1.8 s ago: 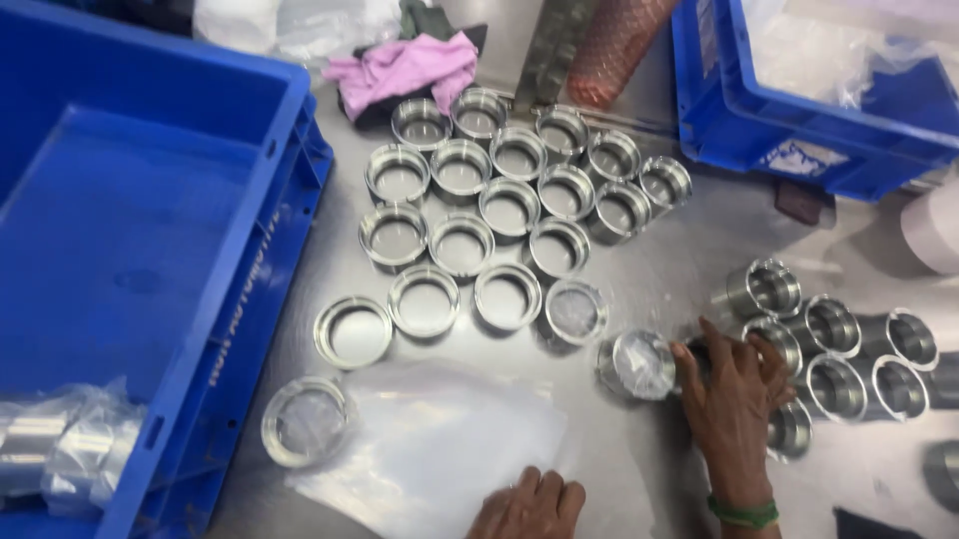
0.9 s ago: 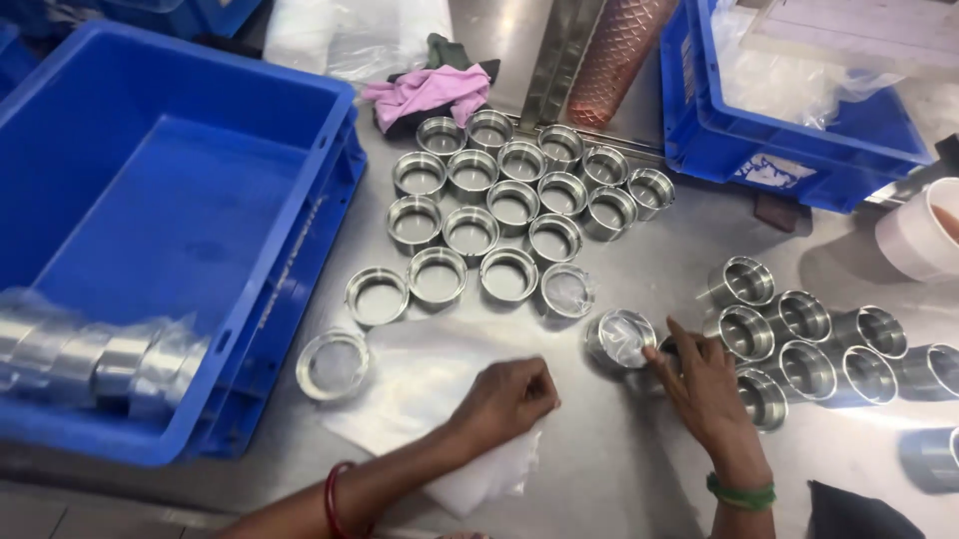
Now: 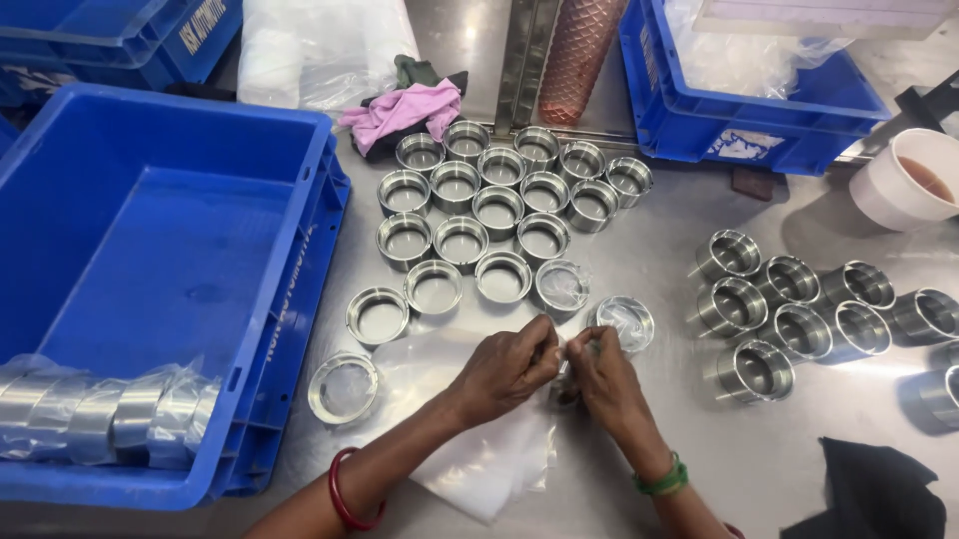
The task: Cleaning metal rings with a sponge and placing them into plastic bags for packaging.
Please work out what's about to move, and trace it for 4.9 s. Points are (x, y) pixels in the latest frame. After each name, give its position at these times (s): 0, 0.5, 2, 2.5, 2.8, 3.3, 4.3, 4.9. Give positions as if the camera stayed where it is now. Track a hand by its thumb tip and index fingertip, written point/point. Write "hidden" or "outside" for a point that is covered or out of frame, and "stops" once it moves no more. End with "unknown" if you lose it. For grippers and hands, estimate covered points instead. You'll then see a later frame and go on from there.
metal ring: (569, 374) (582, 423) (584, 258) stops
metal ring: (755, 371) (755, 371) (750, 400) (528, 423) (549, 420) (569, 410) (648, 272) (627, 285)
metal ring: (733, 307) (733, 307) (733, 307) (733, 307) (733, 307) (733, 307) (733, 307) (663, 426)
clear plastic bag: (502, 442) (611, 428) (585, 256) stops
clear plastic bag: hidden hidden (486, 435) (476, 467) (455, 469) (604, 430) (646, 269) (629, 282)
left hand: (560, 355)/(543, 348) (592, 430)/(591, 402) (515, 431)/(506, 429) (504, 410)/(493, 418) (548, 403)/(531, 402) (549, 446)/(554, 393) (568, 482)/(560, 446) (539, 411)/(529, 412)
right hand: (568, 350)/(582, 342) (601, 442)/(609, 414) (709, 408)/(743, 366) (530, 436)/(546, 383) (544, 415)/(561, 383) (605, 449)/(608, 424) (660, 253)/(681, 265) (634, 444)/(666, 381)

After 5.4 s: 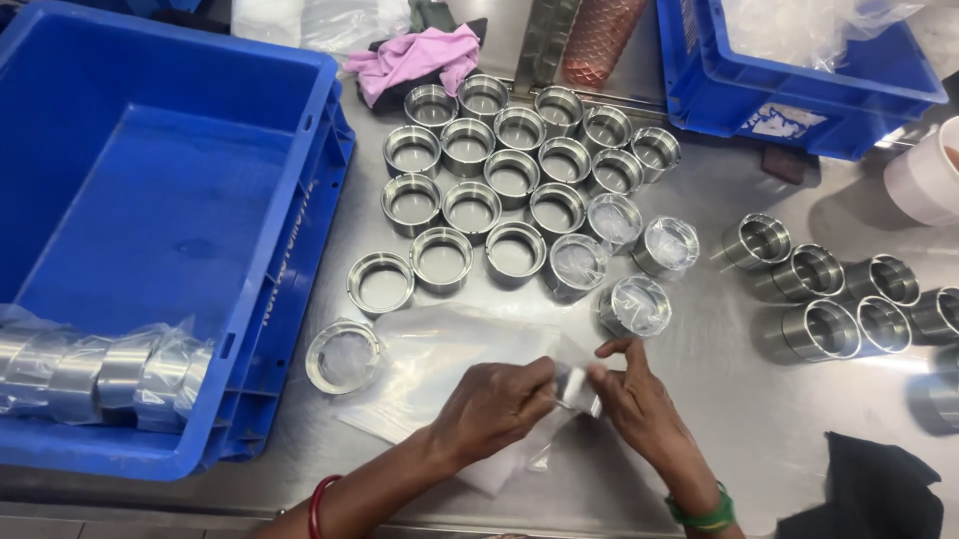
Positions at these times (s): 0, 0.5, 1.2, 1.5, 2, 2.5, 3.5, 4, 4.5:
metal ring: (578, 389) (632, 426) (683, 420) (676, 246) (616, 218) stops
metal ring: (757, 241) (757, 241) (757, 241) (757, 241) (715, 210) (688, 430) (627, 414) (659, 421) (679, 221)
clear plastic bag: (517, 442) (665, 420) (682, 419) (677, 243) (618, 213) stops
clear plastic bag: hidden hidden hidden hidden (471, 393) (518, 428) (666, 415) (656, 414) (680, 219)
left hand: (554, 388)/(537, 393) (644, 426)/(644, 386) (602, 487)/(601, 401) (519, 441)/(513, 414) (536, 417)/(518, 410) (595, 377)/(583, 376) (613, 438)/(626, 379) (662, 456)/(632, 395) (520, 428)/(525, 411)
right hand: (580, 387)/(601, 359) (631, 406)/(636, 386) (664, 398)/(688, 382) (677, 232)/(676, 240) (678, 215)/(698, 182) (639, 419)/(672, 359) (642, 424)/(648, 397) (633, 419)/(661, 385) (709, 205)/(705, 220)

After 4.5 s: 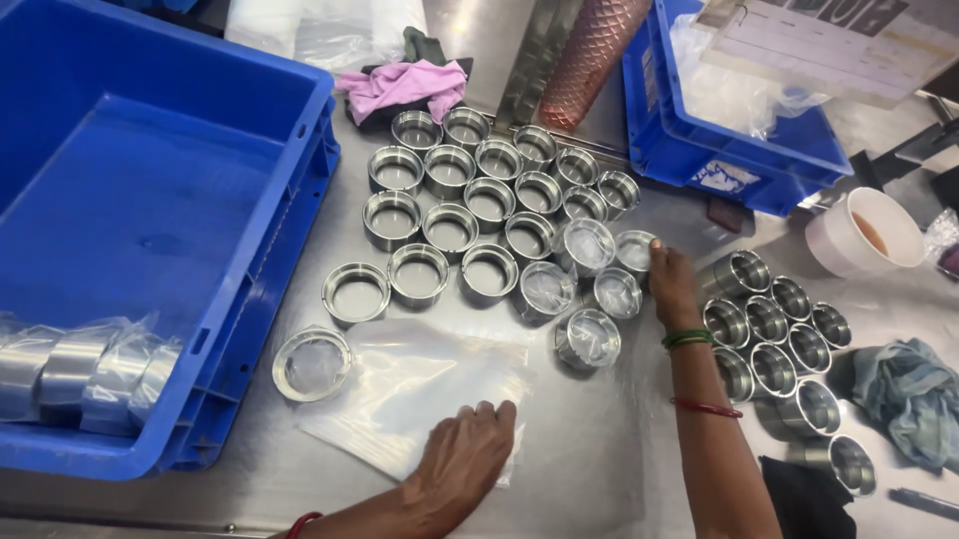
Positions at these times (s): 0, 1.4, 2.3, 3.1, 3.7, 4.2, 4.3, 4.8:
metal ring: (724, 322) (514, 428) (604, 456) (645, 402) (661, 296) stops
metal ring: (730, 374) (730, 374) (730, 374) (730, 374) (730, 374) (539, 433) (510, 419) (613, 429)
clear plastic bag: hidden (454, 465) (608, 455) (645, 402) (663, 293) stops
clear plastic bag: hidden hidden hidden hidden (462, 452) (466, 462) (461, 463) (593, 430)
left hand: (485, 446)/(490, 430) (480, 427)/(474, 430) (579, 452)/(581, 417) (558, 449)/(548, 385) (475, 432)/(472, 430) (483, 408)/(473, 411) (469, 393)/(461, 401) (582, 431)/(588, 390)
right hand: (661, 240)/(657, 254) (498, 448)/(521, 401) (558, 450)/(567, 426) (654, 377)/(662, 372) (673, 357)/(693, 341) (532, 431)/(534, 379) (498, 399)/(510, 368) (548, 412)/(558, 395)

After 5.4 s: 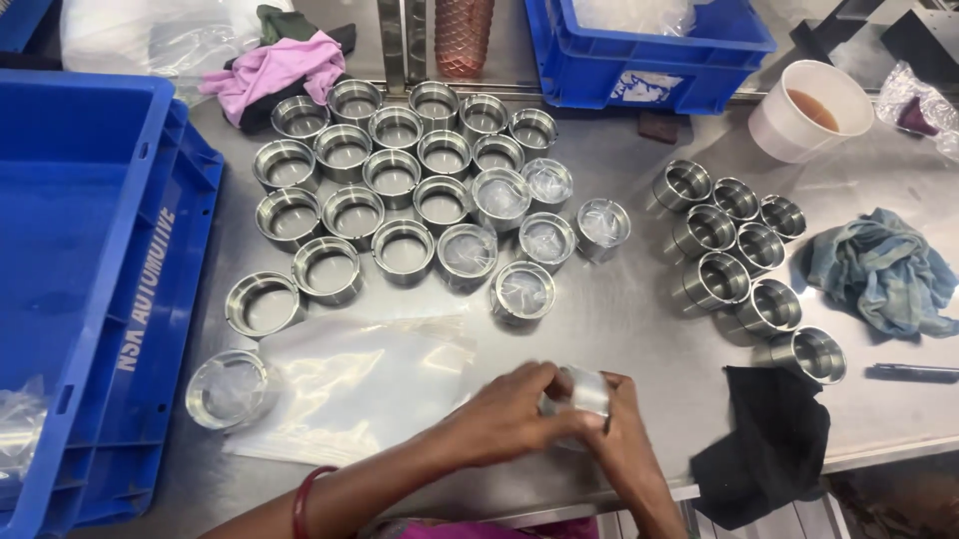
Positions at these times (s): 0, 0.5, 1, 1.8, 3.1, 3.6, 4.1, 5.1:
metal ring: (578, 398) (572, 179) (541, 174) stops
metal ring: (680, 184) (680, 184) (655, 190) (454, 412) (534, 398) (528, 230) (546, 232) (546, 232)
metal ring: (716, 281) (716, 281) (716, 281) (716, 281) (716, 281) (716, 281) (707, 282) (483, 408)
clear plastic bag: (578, 398) (572, 177) (543, 169) stops
clear plastic bag: hidden hidden (392, 429) (401, 455) (531, 399) (527, 227) (549, 228) (549, 228)
left hand: (583, 422)/(556, 381) (450, 445)/(438, 410) (431, 428)/(415, 425) (448, 385)/(441, 390) (539, 432)/(518, 391) (450, 436)/(446, 412) (463, 431)/(462, 416) (460, 397)/(450, 397)
right hand: (573, 417)/(589, 379) (595, 162)/(591, 182) (635, 188)/(664, 156) (464, 416)/(479, 344) (535, 399)/(567, 350) (557, 204)/(568, 203) (673, 273)/(727, 249) (484, 381)/(503, 373)

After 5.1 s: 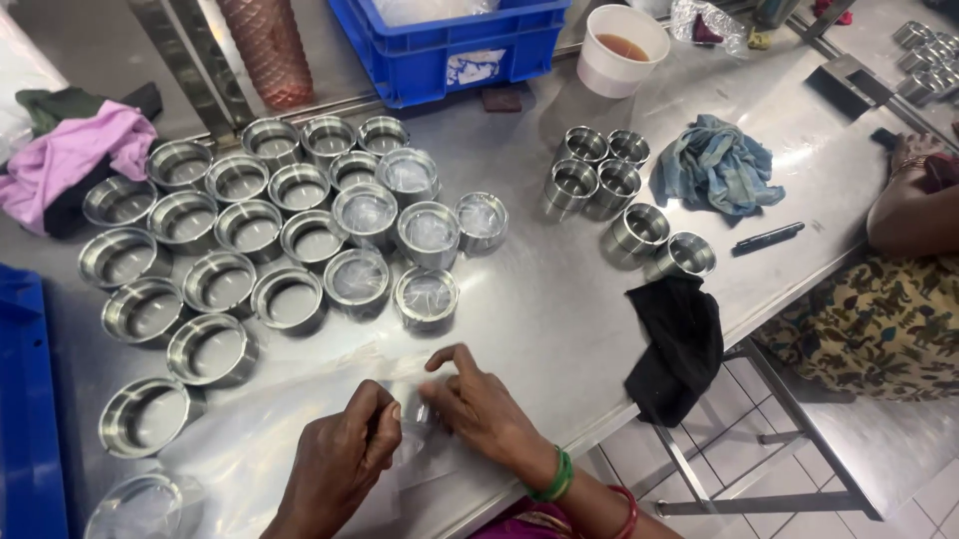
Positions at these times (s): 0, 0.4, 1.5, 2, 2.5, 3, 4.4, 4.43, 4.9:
metal ring: (420, 412) (445, 427) (429, 286) stops
metal ring: (569, 184) (569, 184) (569, 184) (573, 170) (537, 320) (474, 406) (502, 380) (500, 376) (471, 204)
clear plastic bag: (393, 464) (458, 420) (431, 283) stops
clear plastic bag: hidden hidden hidden hidden (415, 421) (429, 459) (492, 387) (490, 384) (466, 205)
left hand: (398, 409)/(389, 412) (453, 443)/(444, 415) (481, 487)/(469, 421) (451, 417)/(446, 412) (459, 392)/(452, 402) (451, 389)/(444, 399) (513, 443)/(477, 381) (496, 441)/(457, 377) (407, 443)/(406, 434)
right hand: (415, 385)/(435, 368) (442, 425)/(436, 392) (436, 258)/(453, 247) (547, 172)/(572, 147) (513, 348)/(522, 288) (466, 404)/(481, 354) (511, 355)/(537, 316) (514, 338)/(541, 299) (493, 154)/(506, 159)

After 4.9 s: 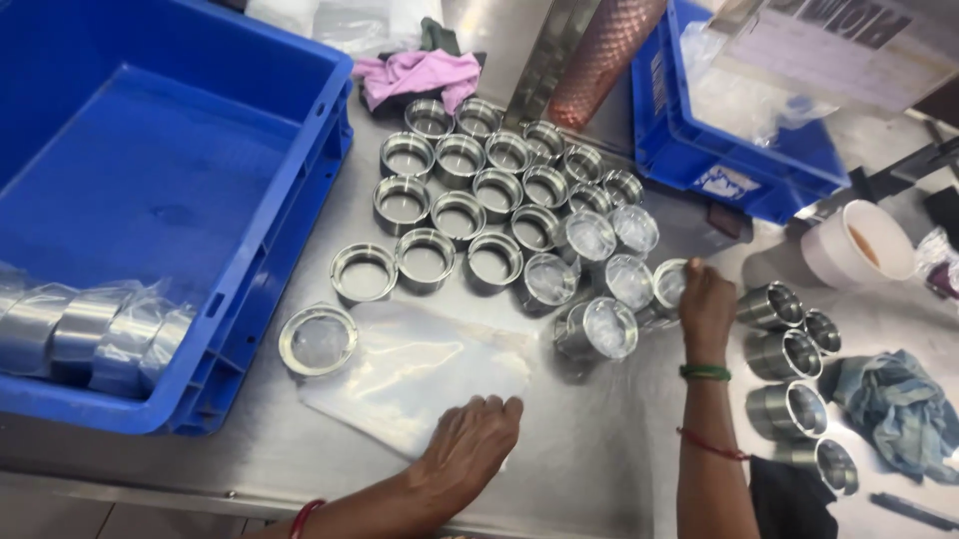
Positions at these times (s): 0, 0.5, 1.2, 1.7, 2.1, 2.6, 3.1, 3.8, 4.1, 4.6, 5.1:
metal ring: (790, 410) (787, 392) (512, 409) (546, 416) (545, 418) (572, 431) (521, 359) (557, 275) stops
metal ring: (823, 464) (823, 464) (823, 464) (823, 464) (823, 464) (823, 464) (823, 464) (823, 464) (770, 424) (576, 418) (482, 434)
clear plastic bag: hidden hidden (459, 440) (524, 428) (583, 432) (572, 431) (525, 347) (559, 271) stops
clear plastic bag: hidden hidden hidden hidden hidden hidden hidden hidden hidden (448, 431) (433, 449)
left hand: (492, 433)/(496, 425) (475, 430)/(476, 400) (480, 414)/(466, 408) (549, 398)/(530, 397) (532, 455)/(538, 390) (564, 463)/(548, 416) (519, 412)/(522, 307) (523, 326)/(533, 247) (456, 474)/(455, 410) (449, 420)/(445, 418) (465, 401)/(448, 411)
right hand: (695, 259)/(698, 270) (751, 375)/(821, 366) (509, 416)/(525, 370) (516, 431)/(539, 385) (553, 447)/(559, 431) (551, 463)/(580, 420) (526, 328)/(535, 321) (800, 482)/(882, 505) (730, 417)/(786, 428) (540, 437)/(595, 392) (474, 459)/(489, 408)

